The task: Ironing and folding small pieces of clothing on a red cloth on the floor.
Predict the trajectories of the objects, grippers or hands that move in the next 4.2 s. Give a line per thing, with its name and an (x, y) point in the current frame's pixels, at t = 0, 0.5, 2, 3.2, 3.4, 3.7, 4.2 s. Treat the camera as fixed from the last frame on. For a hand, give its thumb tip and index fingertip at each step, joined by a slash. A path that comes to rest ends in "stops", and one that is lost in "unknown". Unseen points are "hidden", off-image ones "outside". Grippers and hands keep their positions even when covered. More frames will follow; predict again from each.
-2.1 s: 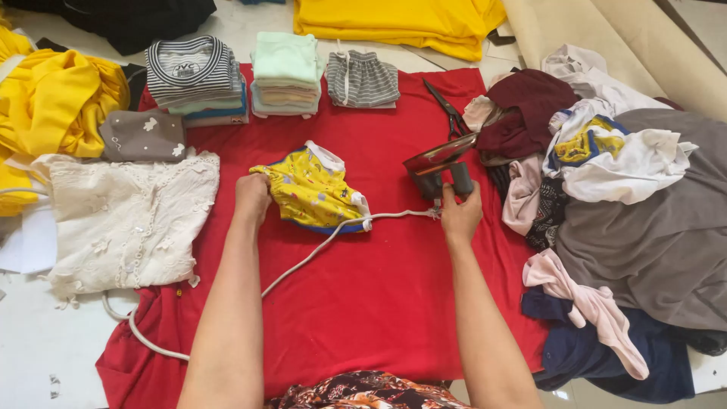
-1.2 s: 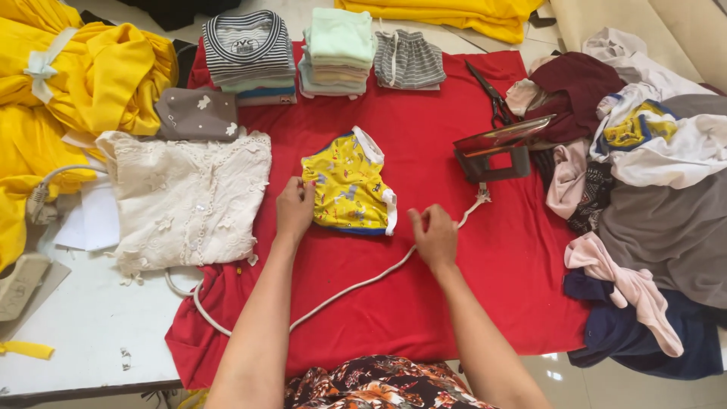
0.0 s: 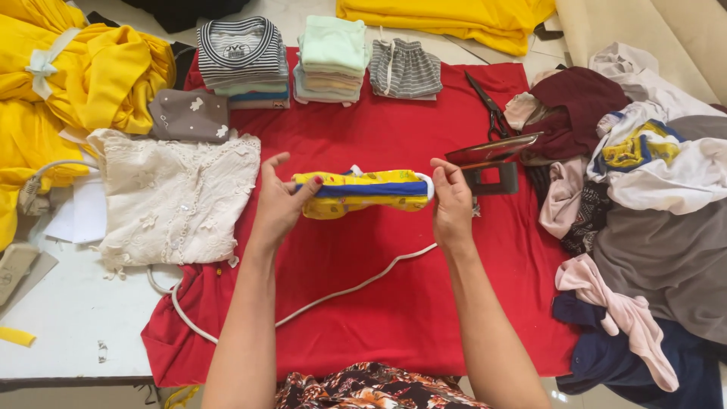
yellow patterned baby shorts: (363, 191) (375, 104) (357, 216) (353, 189) stops
left hand: (318, 181)/(288, 159) (326, 87)/(317, 71) (321, 189)/(339, 192) (354, 203)/(344, 185) (365, 230)/(346, 189) (371, 222)/(365, 195) (355, 190)/(356, 178)
right hand: (437, 174)/(432, 164) (455, 97)/(452, 84) (357, 170)/(367, 173) (373, 197)/(397, 190) (395, 207)/(405, 198) (375, 204)/(379, 198) (356, 185)/(359, 172)

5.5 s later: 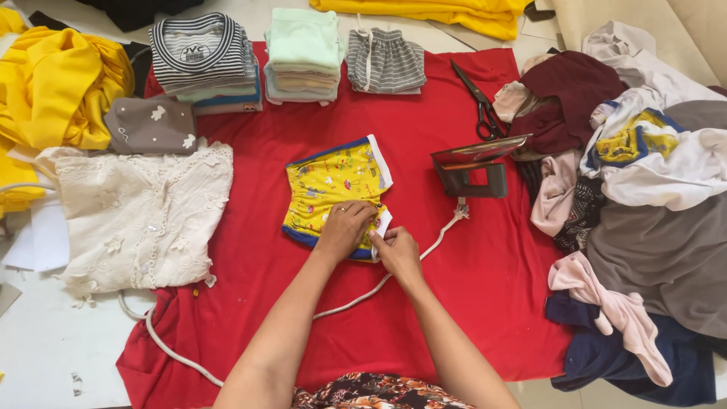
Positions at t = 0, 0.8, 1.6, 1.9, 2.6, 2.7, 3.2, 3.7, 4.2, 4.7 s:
yellow patterned baby shorts: (337, 197) (343, 204) (341, 203) (343, 205) (344, 186) (346, 191) (343, 192) (342, 199) (349, 225) (341, 225)
corded electric iron: (474, 167) (474, 167) (474, 167) (474, 167) (474, 167) (474, 167) (474, 167) (474, 167) (481, 167) (454, 242)
left hand: (369, 221)/(373, 213) (378, 249)/(379, 212) (332, 262)/(331, 252) (298, 245)/(303, 231) (300, 190)/(303, 187) (307, 187)/(308, 185) (302, 182)/(297, 183) (295, 202)/(301, 209) (344, 236)/(333, 204) (379, 312)/(381, 285)
right hand: (372, 233)/(387, 236) (379, 252)/(407, 202) (365, 231)/(366, 208) (400, 226)/(386, 210) (388, 180)/(381, 190) (389, 185)/(388, 194) (385, 175)/(379, 187) (396, 214)/(393, 210) (477, 179)/(490, 179) (448, 221)/(455, 221)

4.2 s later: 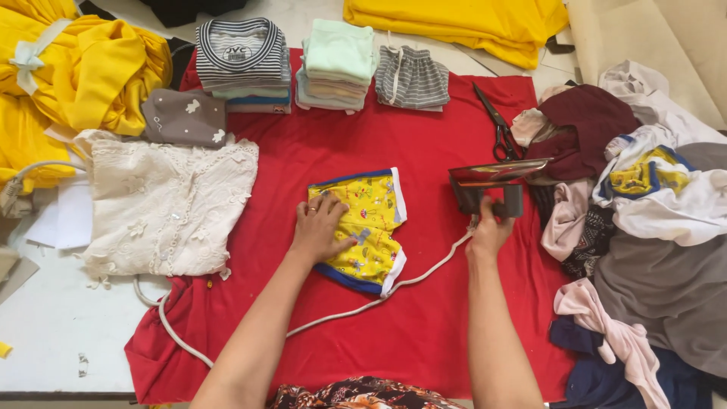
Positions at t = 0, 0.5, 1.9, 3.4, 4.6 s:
yellow patterned baby shorts: (361, 229) (354, 229) (347, 225) (342, 225) (348, 198)
corded electric iron: (492, 186) (464, 255) (375, 284) (393, 219) (475, 253)
left hand: (354, 241)/(347, 209) (381, 319)/(387, 292) (290, 219)/(286, 224) (305, 183)/(290, 184) (316, 187)/(308, 191)
right hand: (487, 198)/(499, 198) (459, 233)/(465, 235) (362, 266)/(381, 263) (384, 196)/(405, 202) (395, 178)/(385, 191)

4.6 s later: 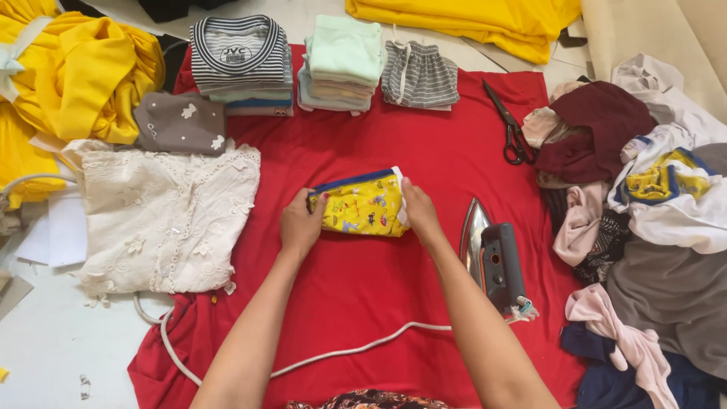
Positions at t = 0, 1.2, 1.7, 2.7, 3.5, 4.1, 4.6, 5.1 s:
yellow patterned baby shorts: (359, 204) (362, 202) (362, 205) (363, 200) (361, 201) (350, 218) (360, 261) (357, 265)
corded electric iron: (491, 261) (491, 261) (491, 261) (491, 261) (491, 261) (491, 261) (487, 258) (437, 276)
left hand: (325, 193)/(316, 197) (356, 210)/(351, 181) (355, 211)/(351, 181) (355, 210)/(351, 180) (350, 202)/(343, 173) (319, 221)/(316, 236) (315, 258)/(311, 271) (328, 278)/(314, 288)
right hand: (407, 181)/(396, 195) (411, 190)/(410, 192) (400, 217)/(408, 206) (399, 188)/(419, 149) (381, 202)/(384, 176) (371, 246)/(353, 240) (475, 252)/(511, 236) (436, 255)/(442, 263)

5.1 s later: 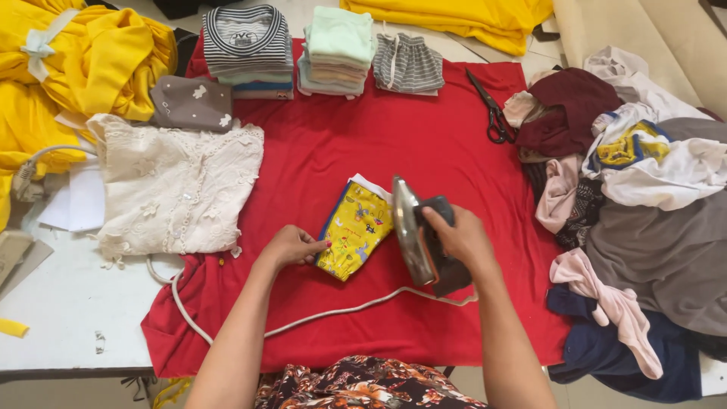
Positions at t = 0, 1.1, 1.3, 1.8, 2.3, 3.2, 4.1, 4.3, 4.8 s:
yellow patterned baby shorts: (356, 227) (352, 222) (352, 222) (352, 222) (365, 208) (369, 202) (350, 205) stops
corded electric iron: (429, 239) (367, 240) (365, 253) (460, 264) (472, 270) (472, 270) (429, 250) (371, 222) (404, 247)
left hand: (329, 243)/(316, 253) (311, 232)/(308, 247) (277, 217)/(281, 231) (304, 245)/(320, 223) (341, 229)/(341, 216) (344, 182)/(331, 192) (293, 184)/(290, 196) (272, 181)/(278, 193) (311, 180)/(306, 191)
right hand: (426, 210)/(433, 222) (349, 233)/(364, 227) (353, 255)/(362, 245) (445, 256)/(465, 255) (365, 244)/(363, 232) (356, 229)/(369, 199) (421, 232)/(445, 234) (349, 215)/(369, 207) (385, 239)/(399, 228)

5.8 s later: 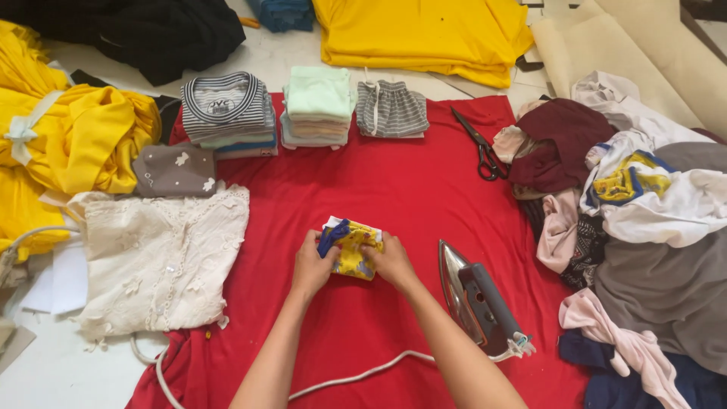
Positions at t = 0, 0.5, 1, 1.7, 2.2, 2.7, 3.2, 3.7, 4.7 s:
yellow patterned baby shorts: (351, 247) (392, 114) (399, 112) stops
corded electric iron: (477, 301) (477, 301) (477, 301) (470, 298) (341, 188) (315, 177) (310, 180) (309, 174) (309, 174)
left hand: (338, 247)/(327, 239) (373, 113)/(364, 109) (373, 153)/(361, 139) (380, 306)/(366, 303) (251, 222)/(268, 225) (232, 214)/(256, 212) (291, 227)/(256, 216) (310, 274)/(271, 246) (308, 276)/(269, 249)
right hand: (364, 247)/(374, 239) (405, 106)/(421, 95) (401, 132)/(413, 116) (453, 274)/(486, 255) (356, 191)/(369, 161) (324, 195)/(334, 172) (316, 204)/(335, 175) (364, 280)/(370, 251) (365, 281)/(369, 252)

